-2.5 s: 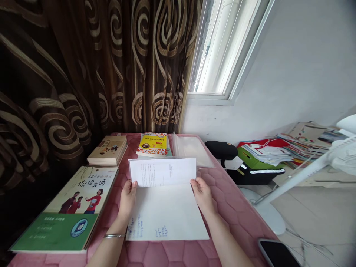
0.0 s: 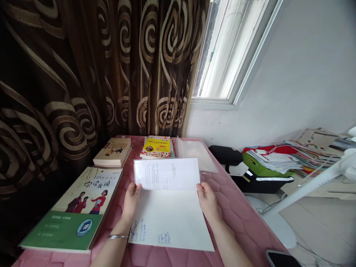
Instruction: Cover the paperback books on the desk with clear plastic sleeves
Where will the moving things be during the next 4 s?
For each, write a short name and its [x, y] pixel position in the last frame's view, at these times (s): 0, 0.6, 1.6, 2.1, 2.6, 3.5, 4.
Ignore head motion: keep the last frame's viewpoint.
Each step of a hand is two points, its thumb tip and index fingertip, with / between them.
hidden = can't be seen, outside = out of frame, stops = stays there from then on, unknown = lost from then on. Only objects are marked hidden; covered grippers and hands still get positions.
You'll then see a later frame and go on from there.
blue math textbook with clear plastic sleeve: [169, 200] [170, 202] [170, 201] [170, 200] [167, 220] [168, 223] [167, 220]
left hand: [142, 182]/[142, 185] [144, 183]/[144, 186] [142, 183]/[141, 184] [172, 262]/[176, 231] outside [171, 224]/[167, 202] [157, 212]/[151, 196]
right hand: [197, 184]/[198, 191] [199, 183]/[199, 190] [196, 183]/[193, 183] [197, 183]/[194, 183] [192, 188]/[199, 196] [180, 193]/[181, 183] [173, 201]/[175, 188]

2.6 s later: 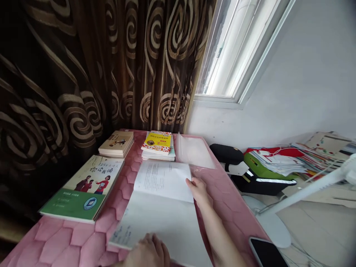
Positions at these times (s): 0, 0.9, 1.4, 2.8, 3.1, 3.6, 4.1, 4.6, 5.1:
left hand: [153, 251]/[160, 242] [164, 207]/[162, 190] [153, 198]/[149, 184] [162, 175]/[161, 166] [160, 175]/[162, 166] [153, 170]/[148, 162] [153, 191]/[152, 180] stops
right hand: [186, 179]/[192, 187] [175, 183]/[177, 174] [168, 189]/[171, 179] [160, 176]/[164, 171] [156, 170]/[161, 164] [171, 173]/[180, 167] [171, 174]/[179, 168] [138, 171]/[145, 170] [139, 167]/[145, 167]

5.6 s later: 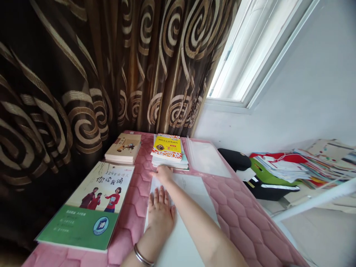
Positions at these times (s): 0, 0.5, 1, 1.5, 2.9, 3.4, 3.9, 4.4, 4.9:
left hand: [172, 206]/[166, 191] [172, 204]/[166, 192] [171, 204]/[166, 189] [211, 209]/[200, 192] [213, 209]/[202, 193] [188, 190]/[182, 179] [172, 183]/[168, 172] [168, 181]/[163, 170] [164, 178]/[157, 169]
right hand: [151, 170]/[157, 173] [159, 179]/[158, 172] [195, 187]/[196, 178] [198, 189]/[197, 179] [200, 178]/[204, 181] [201, 175]/[205, 180] [197, 173]/[197, 173] [179, 180]/[183, 173] [193, 184]/[197, 177]

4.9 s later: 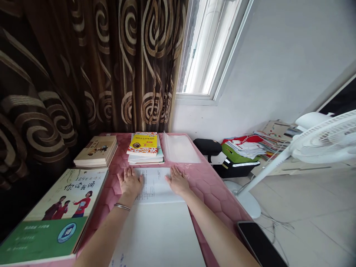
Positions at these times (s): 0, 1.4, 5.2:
blue math textbook with clear plastic sleeve: [157, 208] [156, 209] [149, 202]
left hand: [139, 175]/[133, 168] [140, 179]/[131, 171] [130, 195]/[133, 189]

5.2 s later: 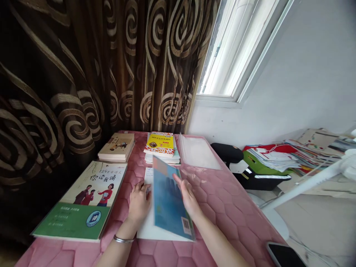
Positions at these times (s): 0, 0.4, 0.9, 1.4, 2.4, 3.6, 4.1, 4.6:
left hand: [147, 192]/[150, 186] [139, 186]/[145, 183] [142, 192]/[146, 183] [143, 191]/[146, 186] [145, 191]/[145, 193] [159, 189]/[153, 186] [157, 188]/[153, 191] unknown

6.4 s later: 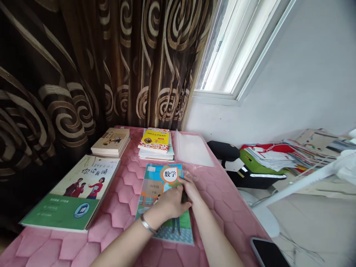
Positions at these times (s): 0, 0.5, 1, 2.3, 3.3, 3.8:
blue math textbook with clear plastic sleeve: [164, 201] [163, 197] [160, 193] stops
left hand: [190, 205]/[183, 190] [141, 177]/[144, 177] [141, 177]/[140, 172] [158, 196]/[154, 182] [157, 197]/[154, 182] [159, 172]/[156, 162]

